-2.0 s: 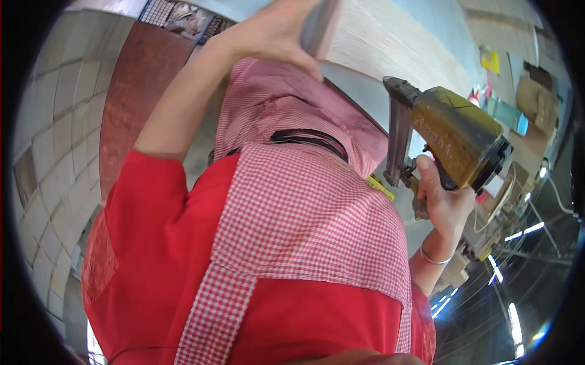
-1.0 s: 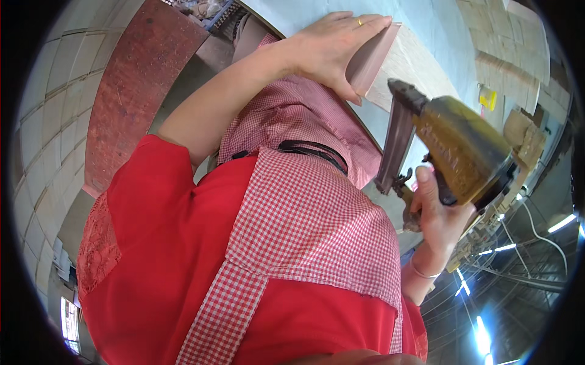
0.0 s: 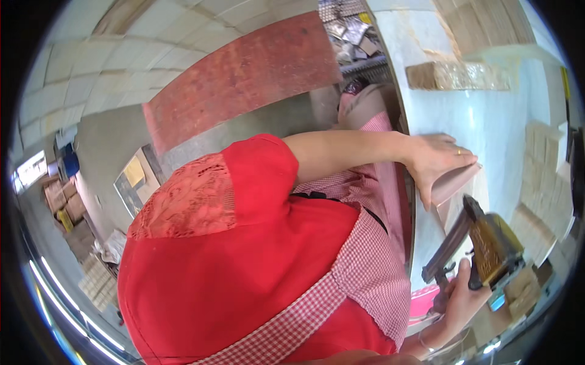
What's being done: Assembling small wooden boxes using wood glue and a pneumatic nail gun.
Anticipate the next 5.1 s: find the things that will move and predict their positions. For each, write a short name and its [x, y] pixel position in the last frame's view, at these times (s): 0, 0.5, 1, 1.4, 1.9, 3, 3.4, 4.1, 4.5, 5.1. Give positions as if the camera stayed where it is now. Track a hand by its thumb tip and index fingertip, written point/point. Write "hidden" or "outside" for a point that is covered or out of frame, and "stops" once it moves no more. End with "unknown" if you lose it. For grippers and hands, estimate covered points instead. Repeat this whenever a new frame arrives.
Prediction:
open wooden box: [460, 193] [418, 193] [448, 184] [472, 174] [484, 162] [319, 71] [315, 62] stops
pneumatic nail gun: [480, 248] [445, 306] [442, 304] [439, 287] hidden [441, 288] stops
left hand: [426, 203]/[473, 157] [393, 137]/[375, 129] [391, 102]/[391, 128] [368, 138]/[374, 141] [382, 162]/[377, 129] [258, 9]/[262, 16] [286, 30]/[276, 33] [289, 64]/[279, 52] stops
right hand: [464, 258]/[458, 271] [454, 305]/[459, 311] [433, 297]/[440, 301] [430, 288]/[438, 295] [421, 291]/[429, 301] [430, 287]/[430, 294] stops

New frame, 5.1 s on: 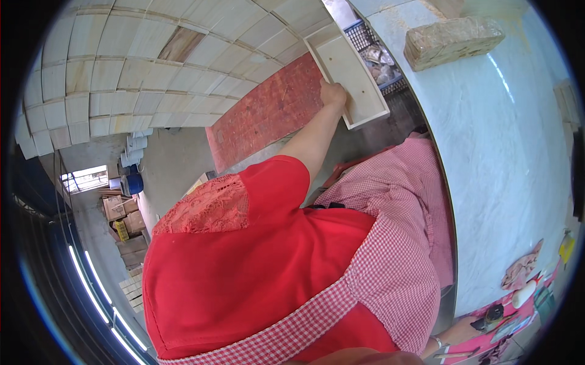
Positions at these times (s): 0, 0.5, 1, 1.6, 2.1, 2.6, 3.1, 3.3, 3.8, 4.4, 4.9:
pneumatic nail gun: [492, 318] [493, 318] [479, 325] stops
tape-wrapped brick: [452, 42] [452, 42] [452, 42] [452, 42] [452, 42] [452, 42] [452, 42] [452, 42] [452, 42] [452, 42] [477, 70]
left hand: [335, 86]/[326, 79] [327, 84]/[319, 84] [357, 151]/[354, 155] [375, 137]/[371, 132] [370, 130]/[363, 124] [470, 219]/[463, 209] [498, 216]/[488, 211] [502, 207]/[492, 202] [436, 148]/[421, 151] [458, 73]/[446, 23] [463, 81]/[451, 45]

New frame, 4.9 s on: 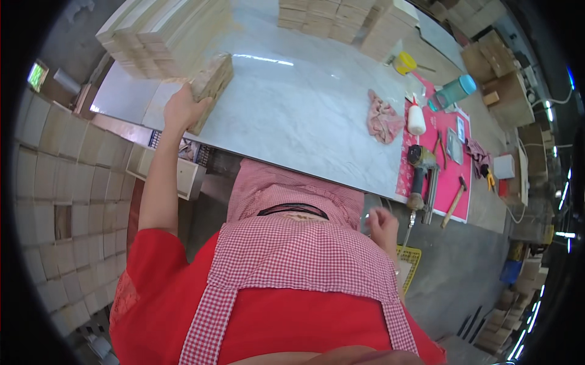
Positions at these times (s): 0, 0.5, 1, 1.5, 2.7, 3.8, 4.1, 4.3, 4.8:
stack of small wooden panels: [292, 11] [292, 11] [292, 11] [292, 8] [281, 5] [343, 113] stops
tape-wrapped brick: [211, 87] [210, 86] [205, 91] [199, 96] stops
left hand: [208, 102]/[189, 92] [213, 93]/[189, 84] outside/[265, 17] outside/[283, 11] outside/[267, 5] [332, 145]/[320, 87] [336, 152]/[325, 88] stops
right hand: [370, 212]/[370, 212] [359, 129]/[361, 124] [297, 46]/[308, 35] [271, 42]/[293, 34] [289, 25]/[288, 29] [377, 118]/[352, 103] [374, 122]/[354, 106] [373, 122]/[354, 108] [351, 112]/[360, 88]

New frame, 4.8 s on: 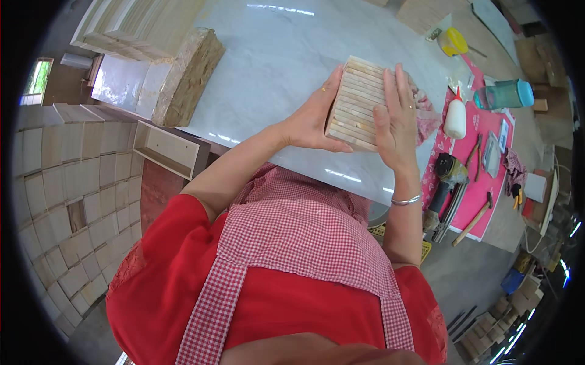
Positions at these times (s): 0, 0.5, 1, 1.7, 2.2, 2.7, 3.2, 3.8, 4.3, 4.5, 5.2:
white glue bottle with red nozzle: [455, 118] [454, 112] [475, 109] [417, 77] [451, 100] [419, 82] [455, 108] [430, 93] [435, 97] [417, 89] [448, 118]
right hand: [371, 108]/[389, 72] [444, 113]/[465, 118] [476, 116]/[484, 110] [424, 76]/[444, 65] [456, 98]/[477, 88] [426, 82]/[447, 68] [460, 105]/[480, 95] [437, 93]/[458, 77] [443, 97]/[463, 83] [425, 90]/[447, 74] [455, 124]/[470, 118]

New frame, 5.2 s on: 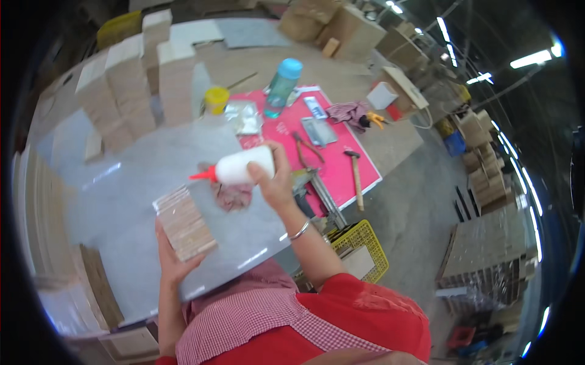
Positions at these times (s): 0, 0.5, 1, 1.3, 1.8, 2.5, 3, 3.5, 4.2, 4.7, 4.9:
stack of small wooden panels: [186, 224] [188, 219] [185, 223] [197, 209] [196, 211] [194, 215] hidden hidden [193, 215] stops
white glue bottle with red nozzle: [242, 166] [240, 170] [239, 174] [257, 163] [214, 182] [246, 166] [222, 179] [233, 179] [254, 172] [220, 188] [244, 179]
left hand: [204, 258]/[166, 215] [205, 253]/[165, 209] [204, 254]/[165, 213] [213, 246]/[166, 200] unknown

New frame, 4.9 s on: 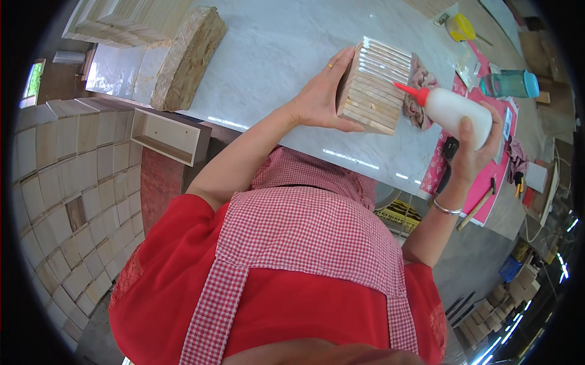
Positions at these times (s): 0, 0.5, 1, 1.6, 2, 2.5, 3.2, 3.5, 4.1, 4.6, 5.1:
white glue bottle with red nozzle: [456, 115] [432, 101] [464, 128] [436, 107] [463, 133] [432, 109] [434, 117] [438, 118] [438, 125] [457, 140] [427, 122]
right hand: [464, 116]/[484, 105] [443, 102]/[465, 88] [472, 129]/[491, 118] [442, 111]/[470, 90] [467, 134]/[493, 119] [435, 112]/[465, 88] [439, 120]/[470, 97] [441, 122]/[471, 98] [443, 129]/[473, 107] [461, 142]/[487, 124] [433, 126]/[463, 101]

